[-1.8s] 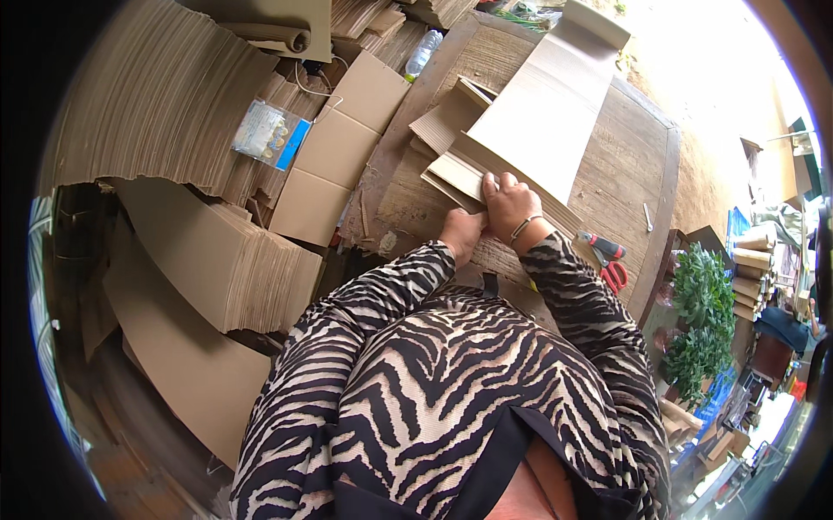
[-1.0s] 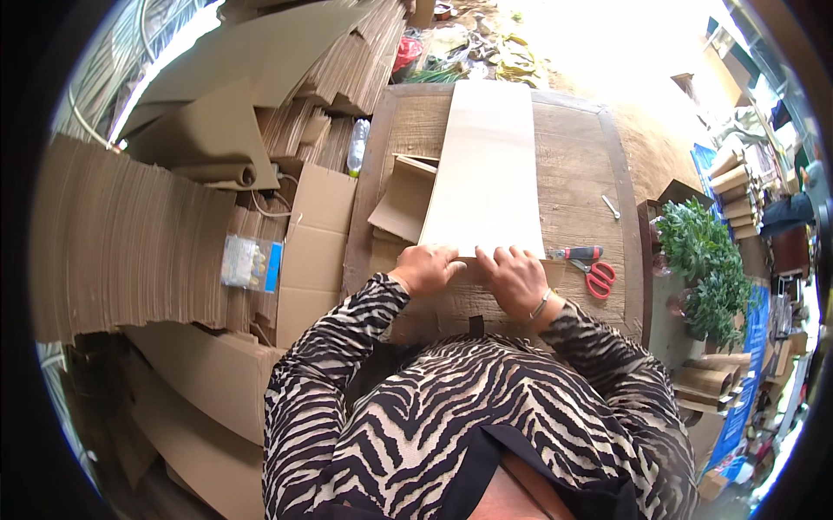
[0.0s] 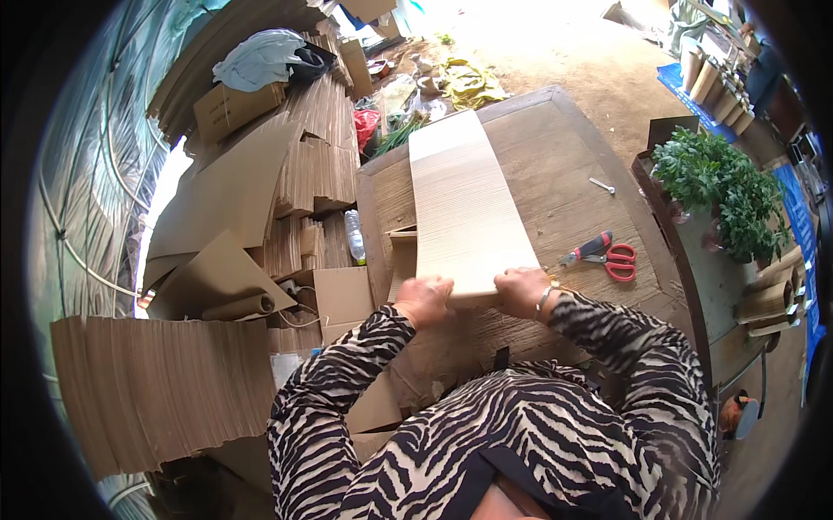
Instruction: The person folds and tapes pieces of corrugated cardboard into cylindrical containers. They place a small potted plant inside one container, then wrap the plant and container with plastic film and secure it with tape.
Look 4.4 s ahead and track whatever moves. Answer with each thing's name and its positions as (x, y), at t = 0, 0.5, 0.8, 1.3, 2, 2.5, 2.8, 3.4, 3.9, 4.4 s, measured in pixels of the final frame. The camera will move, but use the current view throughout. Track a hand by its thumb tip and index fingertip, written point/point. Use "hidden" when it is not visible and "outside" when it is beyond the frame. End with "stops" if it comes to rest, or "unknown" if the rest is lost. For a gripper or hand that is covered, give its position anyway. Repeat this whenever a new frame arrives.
long corrugated cardboard strip: (466, 208) (464, 220) (452, 224) (437, 284) (413, 310) (439, 298) (436, 298) (417, 310) (341, 336) (318, 440)
left hand: (450, 304)/(444, 291) (433, 301)/(435, 298) (411, 324)/(413, 320) (445, 383)/(451, 378) (438, 398)/(434, 387) (453, 386)/(445, 385) (462, 389)/(453, 389) (453, 380)/(448, 387) (386, 419)/(388, 411) outside
right hand: (499, 300)/(504, 291) (487, 318)/(488, 310) (496, 323)/(496, 316) (504, 319)/(512, 307) (466, 289)/(465, 294) (495, 302)/(504, 293) (495, 302)/(502, 297) (487, 295)/(488, 295) (465, 396)/(457, 402) (446, 262)/(455, 270)

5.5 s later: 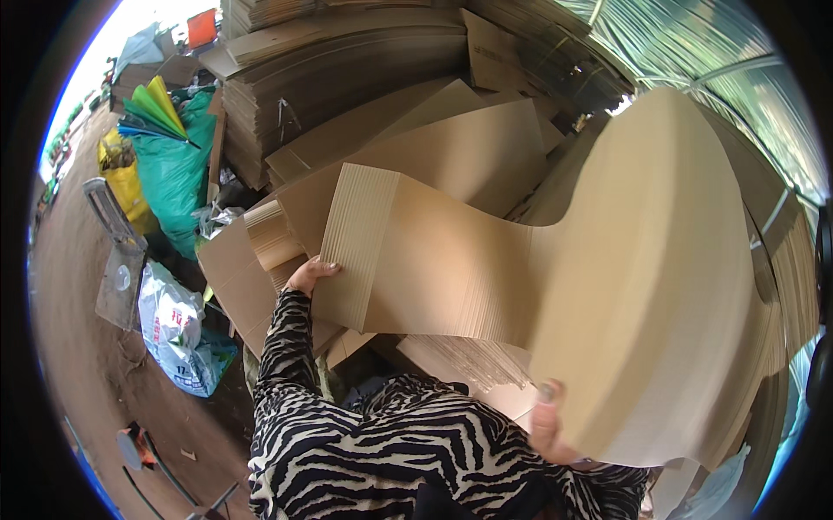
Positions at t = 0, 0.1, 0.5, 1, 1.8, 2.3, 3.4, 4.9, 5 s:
long corrugated cardboard strip: (586, 266) (562, 253) (485, 153) (520, 187) (478, 190) stops
long corrugated cardboard strip: hidden hidden hidden (528, 515) outside outside outside outside outside
short corrugated cardboard piece: hidden hidden hidden hidden hidden (521, 497) (545, 480) (546, 487) (545, 488)
short corrugated cardboard piece: hidden hidden hidden hidden hidden hidden (570, 509) (537, 498) (537, 498)
left hand: (337, 266)/(347, 256) (345, 266)/(354, 256) (396, 222)/(399, 224) (446, 257)/(438, 264) (452, 466)/(445, 460) (492, 487)/(485, 484) (529, 451)/(522, 449) (512, 478)/(508, 475) (512, 479)/(509, 476)
right hand: (559, 410)/(572, 390) (513, 388)/(517, 362) (534, 213)/(546, 182) (461, 485)/(464, 482) outside outside outside/(419, 518) outside outside

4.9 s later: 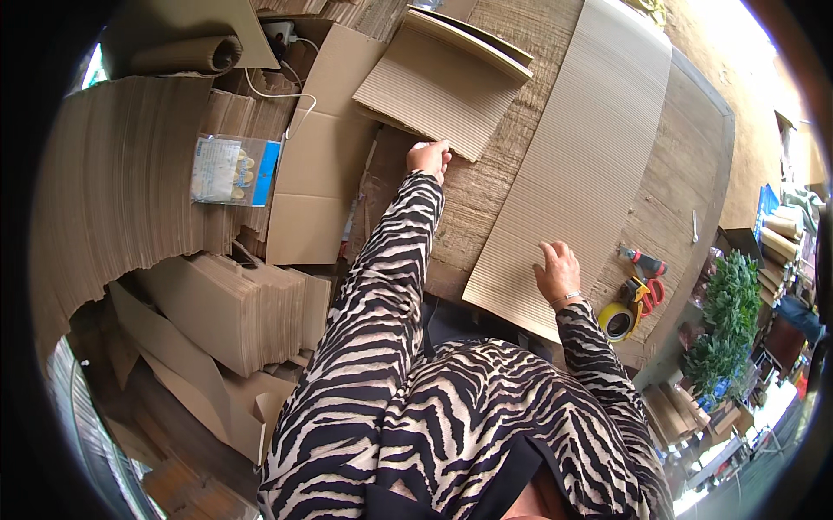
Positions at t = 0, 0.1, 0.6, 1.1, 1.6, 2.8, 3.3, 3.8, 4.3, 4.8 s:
short corrugated cardboard piece: (442, 84) (443, 86) (484, 142) (541, 262) (549, 285) (554, 252) (553, 255) (551, 256) (548, 263) (549, 248)
left hand: (445, 136)/(441, 143) (444, 137)/(440, 144) (501, 207)/(497, 210) (465, 250)/(460, 231) (498, 212)/(485, 203) (510, 300)/(512, 290) (496, 294)/(506, 290) (494, 295)/(503, 291) (496, 312)/(514, 295) (491, 317)/(508, 292)
right hand: (537, 266)/(541, 244) (528, 255)/(534, 233) (532, 197)/(531, 196) (585, 294)/(582, 283) (614, 277)/(614, 259) (529, 305)/(516, 288) (543, 317)/(538, 299) (542, 315)/(533, 302) (553, 321)/(547, 307) (544, 323)/(540, 306)

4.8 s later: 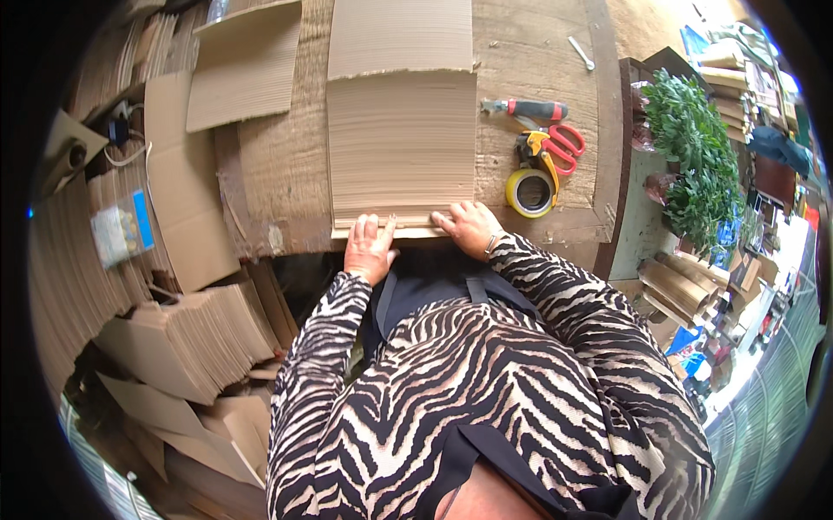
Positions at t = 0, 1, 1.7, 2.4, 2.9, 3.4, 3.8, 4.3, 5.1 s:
leafy potted plant: hidden hidden (686, 129) (673, 134) (674, 137) (668, 218) (675, 249) (681, 242) (681, 242)
bushy potted plant: hidden (703, 202) (703, 202) (703, 202) (703, 202) (703, 202) (703, 202) (703, 202) (700, 170)
left hand: (394, 253)/(394, 218) (399, 227)/(391, 174) (400, 207)/(404, 133) (381, 212)/(386, 135) stops
right hand: (452, 233)/(437, 216) (455, 139)/(462, 113) (562, 174)/(550, 169) (616, 143)/(622, 144) (623, 143)/(627, 147) (623, 227)/(622, 230) (626, 237)/(625, 241) (617, 218)/(618, 219) (656, 181)/(659, 195)

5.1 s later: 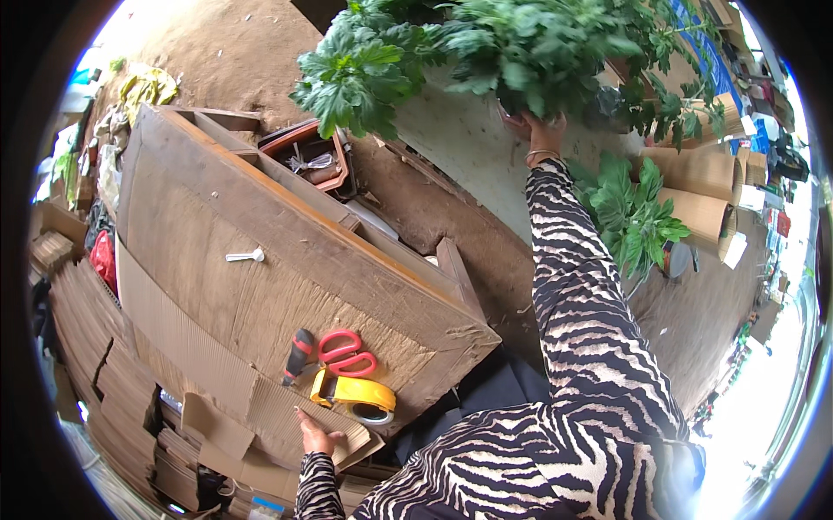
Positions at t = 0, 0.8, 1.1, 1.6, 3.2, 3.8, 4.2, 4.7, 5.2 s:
bushy potted plant: (534, 58) (359, 288) (239, 502) (291, 451) outside (519, 119) (599, 86) (585, 133) (584, 139)
left hand: (342, 435)/(293, 407) (349, 421)/(306, 392) (352, 411)/(315, 401) (359, 396)/(352, 383) (359, 417)/(336, 403) (356, 425)/(308, 402) (358, 433)/(307, 410) (357, 436)/(310, 413) (362, 437)/(314, 415)
right hand: (525, 109)/(552, 106) (489, 280)/(458, 255) (284, 426)/(280, 396) (313, 402)/(303, 364) (299, 450)/(293, 411) (499, 199)/(507, 181) (534, 136)/(544, 138) (533, 154)/(534, 157) (436, 138)/(437, 133)

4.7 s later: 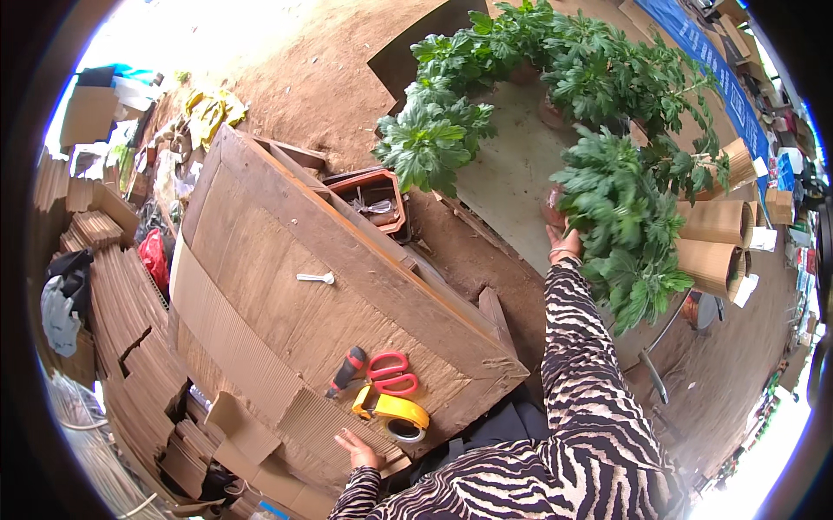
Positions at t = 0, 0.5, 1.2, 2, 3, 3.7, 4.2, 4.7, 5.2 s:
small potted plant: (427, 143) (427, 143) (420, 156) (398, 195) (340, 460) (326, 508) (320, 519) (316, 518) (333, 496)
left hand: (382, 457)/(341, 429) (386, 458)/(345, 432) (388, 462)/(347, 435) (388, 457)/(352, 429) (393, 428)/(393, 420) (414, 450)/(400, 440) (355, 440)/(346, 433) (292, 474)/(287, 469) (410, 457)/(402, 449)
right hand: (570, 214)/(570, 216) (487, 196)/(487, 192) (462, 158)/(477, 152) (487, 174)/(457, 174) (374, 406)/(373, 376) (385, 457)/(354, 416) (380, 460)/(355, 421) (382, 459)/(358, 421) (382, 451)/(361, 410)

